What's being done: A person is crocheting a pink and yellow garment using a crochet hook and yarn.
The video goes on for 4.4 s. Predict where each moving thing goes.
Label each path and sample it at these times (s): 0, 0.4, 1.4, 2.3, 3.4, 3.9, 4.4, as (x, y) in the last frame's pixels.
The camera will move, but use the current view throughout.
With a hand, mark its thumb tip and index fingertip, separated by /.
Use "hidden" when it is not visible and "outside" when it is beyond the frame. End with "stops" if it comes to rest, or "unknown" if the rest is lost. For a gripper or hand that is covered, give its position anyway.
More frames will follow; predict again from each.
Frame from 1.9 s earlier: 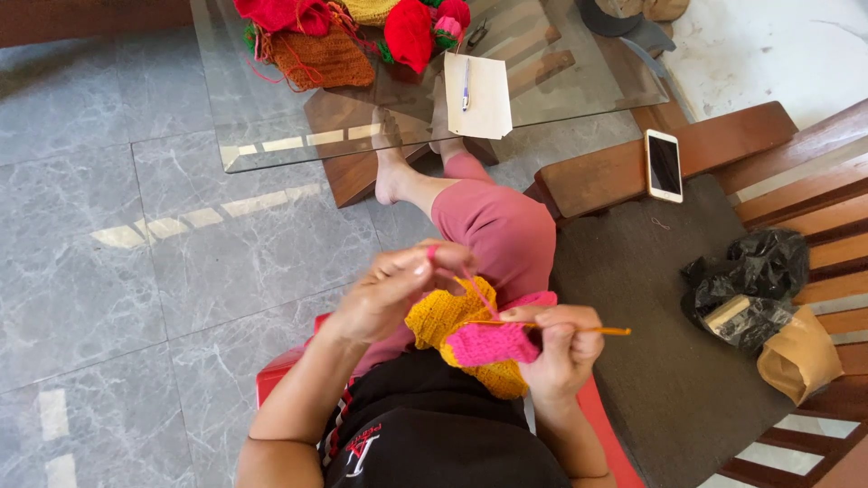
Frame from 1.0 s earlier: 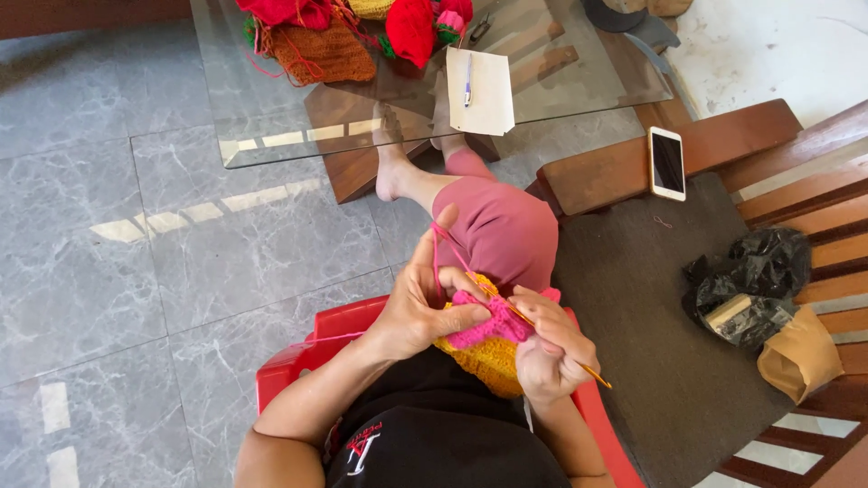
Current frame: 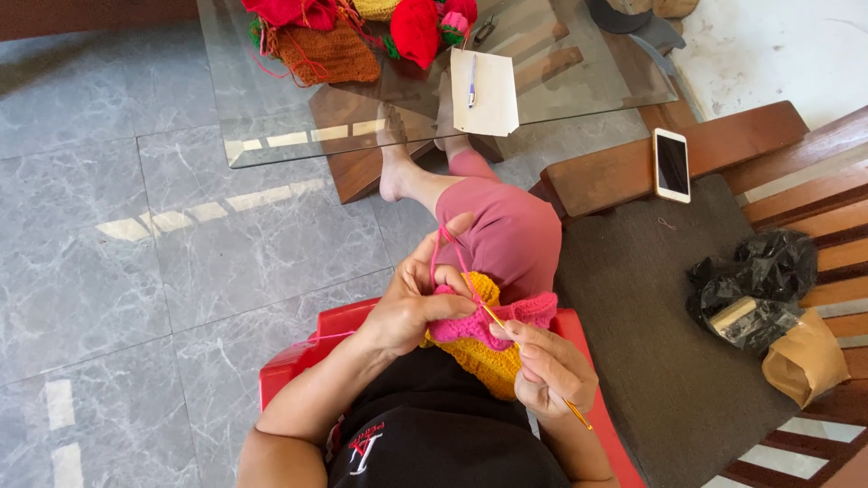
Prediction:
orange crochet hook: (529, 355) (527, 361) (535, 336) (521, 333) (494, 299) (499, 304) (542, 332)
left hand: (477, 307)/(468, 217) (481, 307)/(472, 220) (489, 305)/(441, 211) (474, 287)/(460, 217) (481, 295)/(453, 214) (482, 293)/(420, 210) (477, 291)/(443, 207)
right hand: (537, 367)/(528, 355) (535, 354)/(528, 358) (544, 347)/(533, 336) (532, 341)/(524, 333) (519, 321)/(513, 312) (499, 326)/(496, 314) (549, 331)/(542, 327)

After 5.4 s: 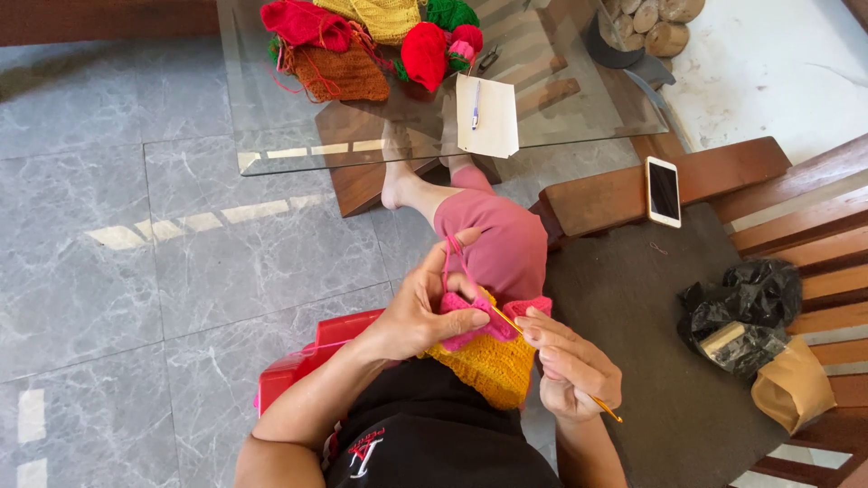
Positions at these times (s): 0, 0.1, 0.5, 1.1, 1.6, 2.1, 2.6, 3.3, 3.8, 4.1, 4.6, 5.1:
orange crochet hook: (549, 355) (548, 355) (559, 328) (522, 316) (563, 320) (564, 331) (508, 327) (552, 341) (563, 309) (556, 313) (538, 331) (508, 323)
left hand: (484, 316)/(477, 231) (481, 316)/(480, 234) (487, 307)/(482, 233) (491, 325)/(487, 246) (488, 320)/(488, 249) (484, 314)/(484, 245) (482, 305)/(465, 233) (472, 292)/(477, 263) (477, 290)/(469, 291) (433, 285)/(463, 312) (494, 342)/(455, 221) (496, 324)/(447, 232)
right hand: (555, 364)/(547, 355) (550, 371)/(544, 351) (573, 335)/(556, 320) (520, 340)/(521, 329) (594, 321)/(569, 319) (570, 316)/(555, 326) (506, 340)/(508, 329) (562, 337)/(549, 334) (594, 304)/(568, 304) (581, 306)/(557, 308) (549, 332)/(532, 328) (508, 339)/(513, 330)

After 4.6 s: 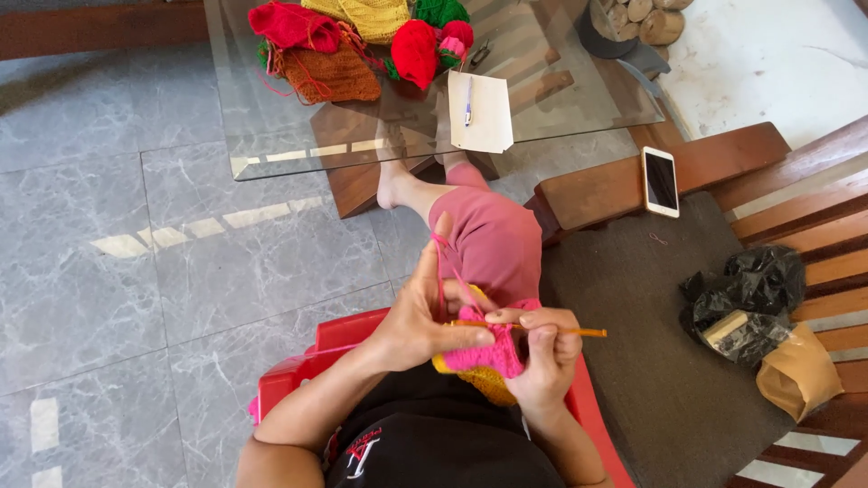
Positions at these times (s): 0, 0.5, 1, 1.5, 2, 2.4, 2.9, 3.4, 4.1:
orange crochet hook: (532, 327) (502, 320) (554, 342) (558, 342) (512, 337) (532, 349) (538, 359) (556, 352) (556, 329)
left hand: (487, 339)/(445, 219) (489, 321)/(438, 231) (478, 322)/(443, 218) (473, 310)/(457, 221) (492, 327)/(471, 238) (479, 315)/(448, 221) (470, 310)/(475, 241) (468, 329)/(487, 254) (470, 325)/(490, 270)
right hand: (543, 328)/(526, 324) (502, 336)/(506, 327) (569, 348)/(560, 340) (570, 331)/(560, 332) (510, 337)/(504, 329) (530, 350)/(525, 343) (551, 377)/(545, 360) (564, 358)/(549, 345) (568, 326)/(556, 321)

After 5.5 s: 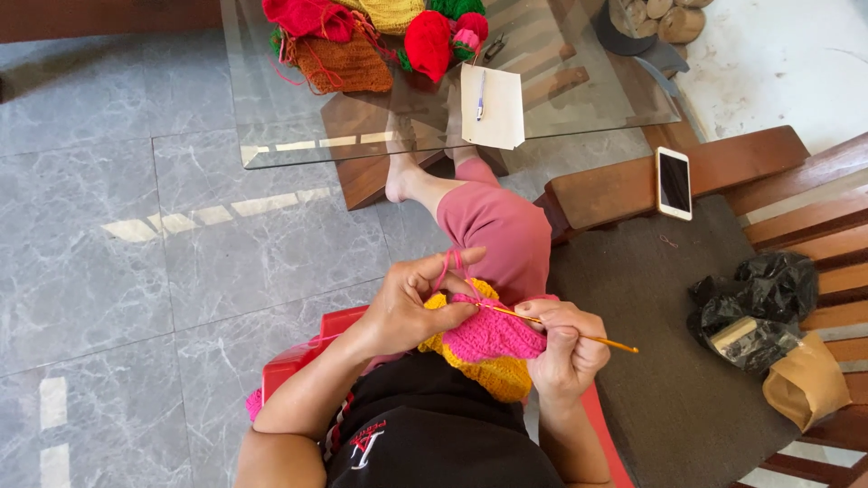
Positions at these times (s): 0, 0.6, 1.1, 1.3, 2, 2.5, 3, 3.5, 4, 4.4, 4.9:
orange crochet hook: (559, 327) (541, 340) (553, 342) (540, 341) (522, 340) (552, 335) (540, 325) (504, 324) (551, 346) (551, 329) (508, 319)
left hand: (479, 313)/(484, 244) (483, 292)/(488, 257) (490, 303)/(502, 284) (490, 293)/(489, 267) (483, 309)/(492, 254) (478, 292)/(471, 284) (502, 327)/(474, 220) (489, 326)/(455, 219) (479, 300)/(471, 228) (493, 311)/(484, 239) (497, 322)/(463, 224)
right hand: (571, 327)/(548, 323) (534, 334)/(534, 323) (533, 334)/(528, 320) (536, 347)/(532, 329) (518, 348)/(517, 340) (558, 330)/(547, 329) (550, 325)/(528, 318) (511, 351)/(510, 334) (561, 352)/(551, 341) (557, 330)/(553, 324) (493, 331)/(502, 319)

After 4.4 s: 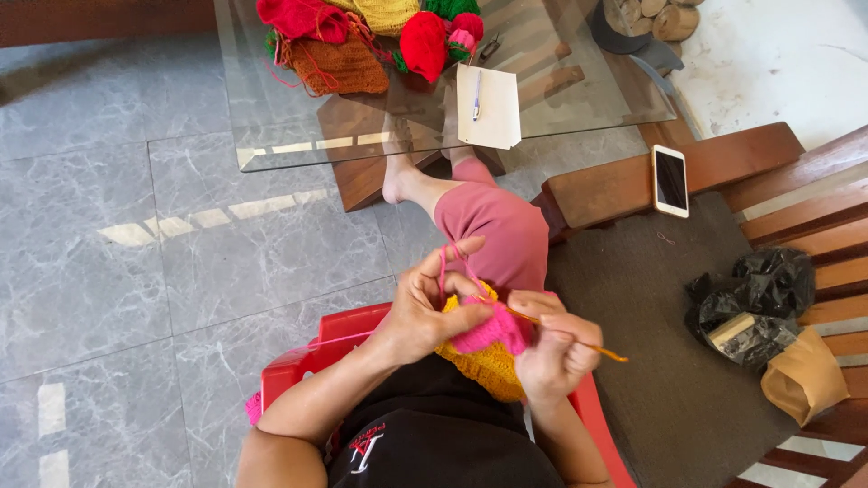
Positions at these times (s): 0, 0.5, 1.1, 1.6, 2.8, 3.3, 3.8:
orange crochet hook: (549, 328) (506, 319) (543, 342) (557, 353) (531, 307) (540, 306) (515, 322)
left hand: (490, 311)/(481, 240) (495, 322)/(460, 225) (479, 302)/(481, 246) (485, 319)/(494, 257) (498, 313)/(481, 245) (473, 354)/(473, 225) (481, 322)/(473, 233)
right hand: (555, 329)/(551, 323) (491, 331)/(500, 319) (560, 358)/(550, 342) (565, 360)/(559, 349) (542, 307)/(521, 305) (560, 300)/(538, 304) (511, 328)/(511, 324)

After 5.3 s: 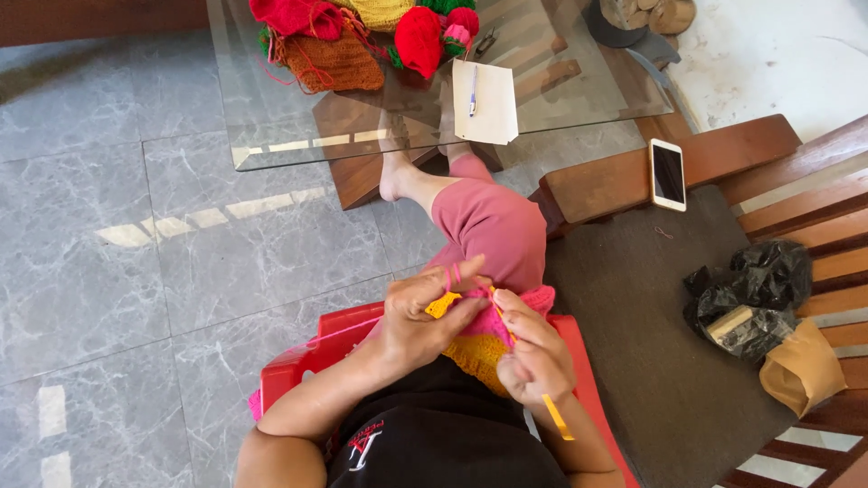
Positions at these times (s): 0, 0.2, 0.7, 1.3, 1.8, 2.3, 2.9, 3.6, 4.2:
orange crochet hook: (526, 359) (500, 337) (521, 352) (534, 310) (548, 302) (518, 330) (537, 323) (556, 321) (521, 327)
left hand: (483, 298)/(482, 260) (479, 292)/(462, 240) (477, 300)/(479, 264) (493, 323)/(481, 223) (436, 269)/(463, 276) (492, 309)/(446, 219) (483, 307)/(450, 209) (480, 298)/(466, 221) (478, 295)/(461, 223)
right hand: (516, 357)/(521, 335) (488, 341)/(493, 331) (523, 367)/(526, 354) (556, 312)/(528, 307) (571, 295)/(548, 298) (499, 317)/(499, 308) (544, 334)/(529, 315) (567, 323)/(545, 315) (520, 341)/(513, 320)

